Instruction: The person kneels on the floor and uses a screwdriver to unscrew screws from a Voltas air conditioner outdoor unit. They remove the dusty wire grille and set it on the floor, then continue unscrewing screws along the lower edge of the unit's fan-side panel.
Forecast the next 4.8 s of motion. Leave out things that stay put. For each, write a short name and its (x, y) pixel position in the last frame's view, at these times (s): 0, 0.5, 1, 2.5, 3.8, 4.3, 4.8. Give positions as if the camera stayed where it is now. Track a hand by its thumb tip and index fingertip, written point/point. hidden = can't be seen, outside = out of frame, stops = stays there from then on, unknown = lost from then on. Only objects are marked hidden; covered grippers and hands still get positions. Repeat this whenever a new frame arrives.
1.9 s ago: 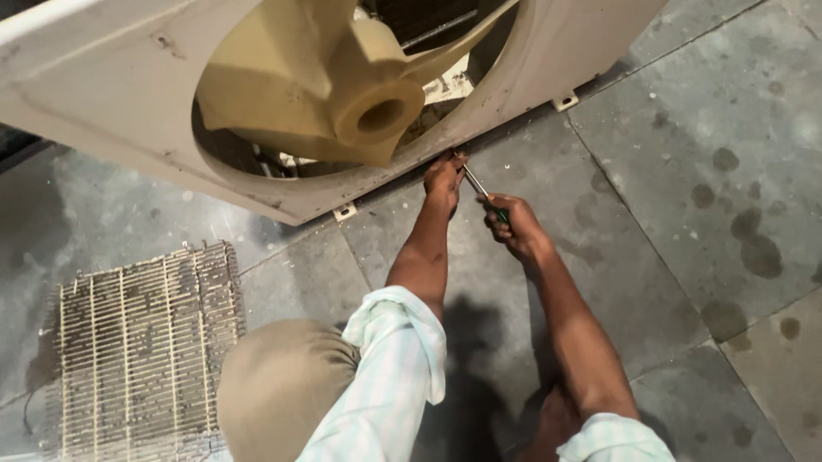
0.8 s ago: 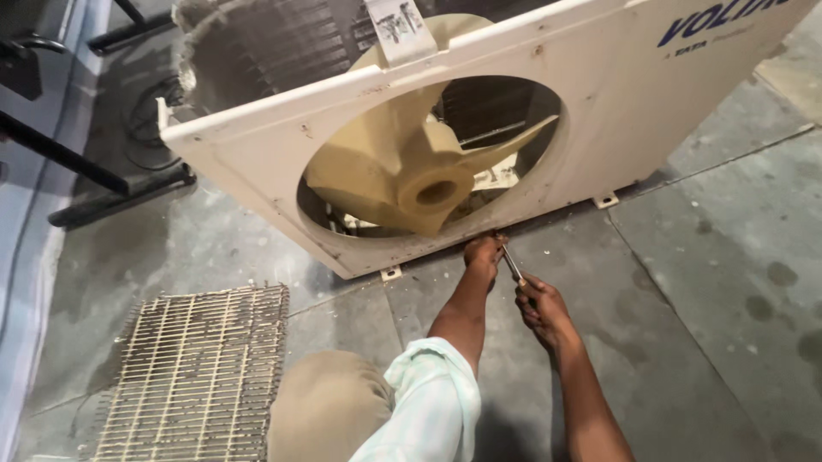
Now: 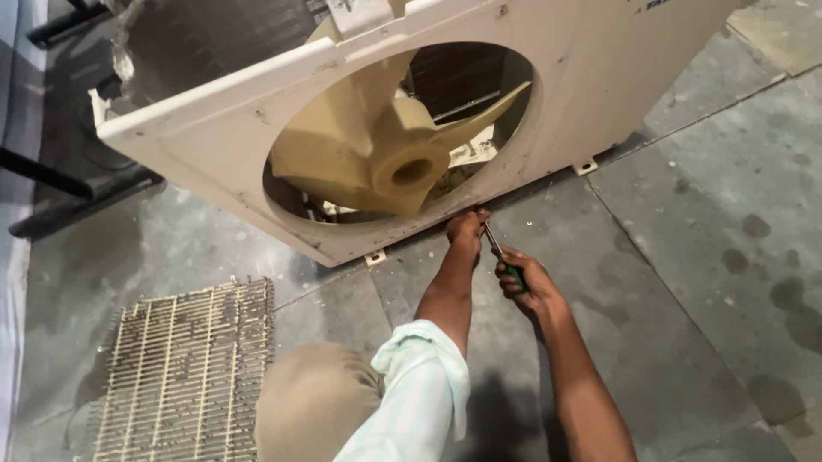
right hand: (496, 251)/(487, 244) (493, 252)/(487, 240) (499, 248)/(488, 250) (513, 250)/(505, 262) (507, 248)/(497, 250) (509, 251)/(500, 256) (504, 252)/(509, 246)

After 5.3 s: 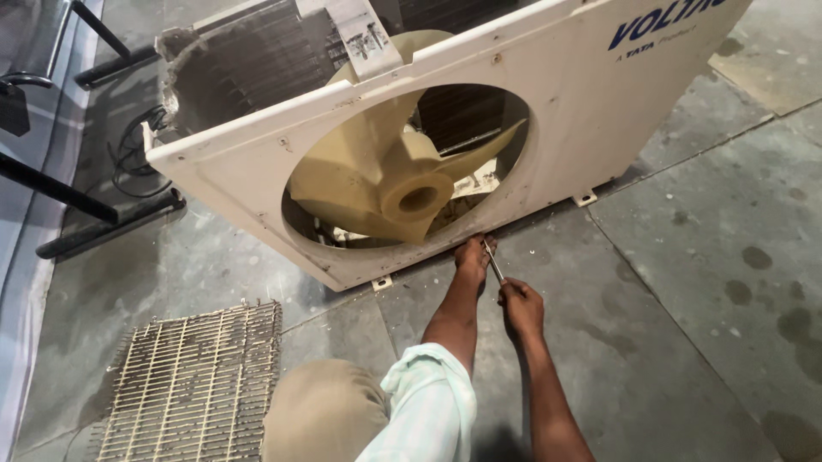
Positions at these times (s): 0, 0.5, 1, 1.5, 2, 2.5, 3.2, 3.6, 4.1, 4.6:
green-handled screwdriver: (500, 275) (515, 284) (547, 281) (612, 292) (587, 258) (585, 237) (588, 242) (585, 241) (579, 244) (571, 248)
left hand: (482, 221)/(489, 223) (481, 217)/(495, 224) (497, 215)/(509, 219) (530, 215)/(540, 217) (543, 204)/(550, 207) (560, 199)/(563, 197) (564, 206)/(566, 194) (562, 205)/(565, 196) (535, 236)/(527, 247) (432, 414)/(441, 400)
right hand: (501, 282)/(504, 277) (513, 294)/(522, 284) (535, 294)/(543, 289) (599, 297)/(609, 294) (581, 266)/(593, 262) (588, 237)/(588, 238) (587, 245)/(592, 243) (585, 247)/(592, 244) (578, 245)/(585, 241) (571, 257)/(578, 253)

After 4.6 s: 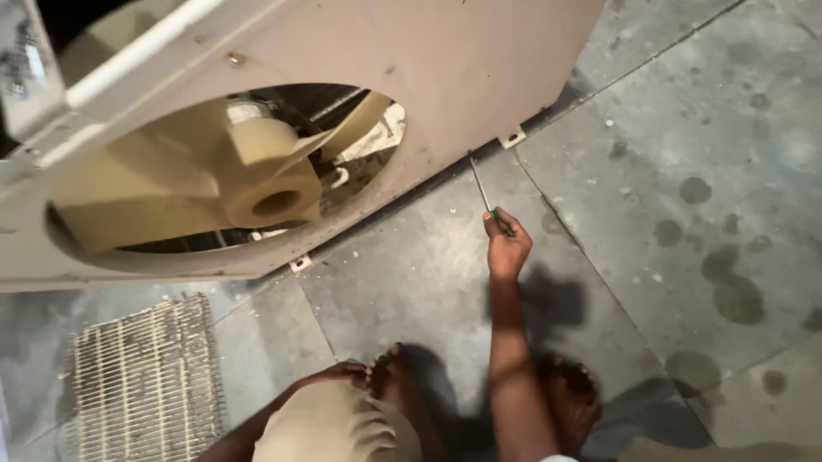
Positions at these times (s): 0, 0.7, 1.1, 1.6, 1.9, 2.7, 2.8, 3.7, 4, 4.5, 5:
left hand: (356, 387)/(366, 371) (374, 355)/(389, 350) (447, 197)/(428, 210) (475, 150)/(476, 142) stops
right hand: (487, 214)/(497, 206) (489, 215)/(497, 207) (486, 209)/(494, 202) (486, 205)/(495, 197) (486, 206)/(495, 198) (486, 208)/(497, 198) (484, 209)/(497, 199) (484, 209)/(477, 196) (477, 210)/(482, 193) (480, 209)/(476, 194) (477, 203)/(474, 193)

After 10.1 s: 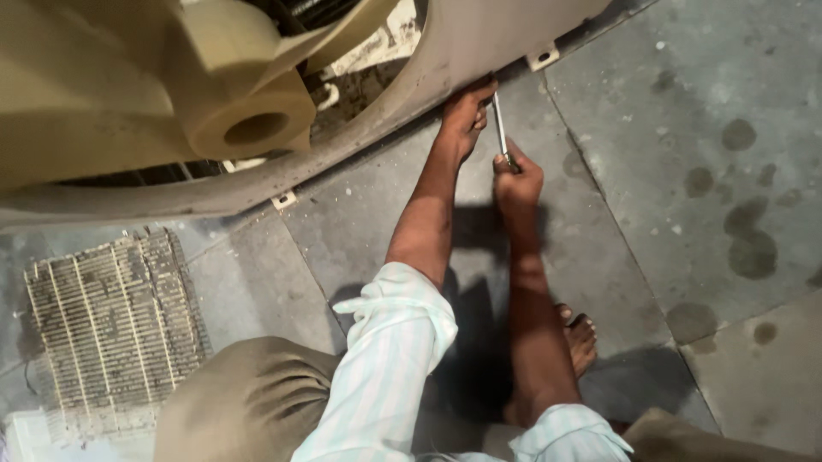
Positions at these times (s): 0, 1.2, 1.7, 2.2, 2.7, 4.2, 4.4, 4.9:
green-handled screwdriver: (503, 139) (496, 142) (507, 143) (511, 137) (499, 147) (511, 132) (535, 130) (554, 117)
left hand: (502, 77)/(493, 76) (495, 71)/(488, 83) (488, 72)/(486, 90) (497, 76)/(484, 88) (489, 79)/(493, 88) (488, 80)/(499, 84) (501, 83)/(510, 91) (496, 79)/(513, 93)
right hand: (498, 145)/(492, 126) (495, 145)/(490, 133) (499, 154)/(507, 137) (522, 138)/(505, 136) (505, 156)/(501, 143) (519, 158)/(524, 140) (546, 158)/(552, 143) (580, 145)/(580, 123)

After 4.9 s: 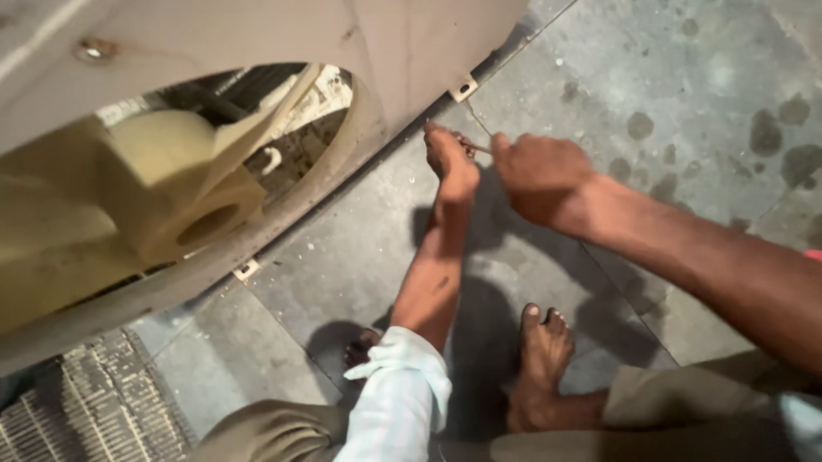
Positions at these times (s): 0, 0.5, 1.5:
green-handled screwdriver: (492, 151) (563, 132) (546, 180)
left hand: (431, 120)/(448, 129) (493, 105)/(502, 119) (480, 171)/(500, 162)
right hand: (520, 173)/(515, 152) (605, 139)/(592, 115) (567, 211)/(564, 191)

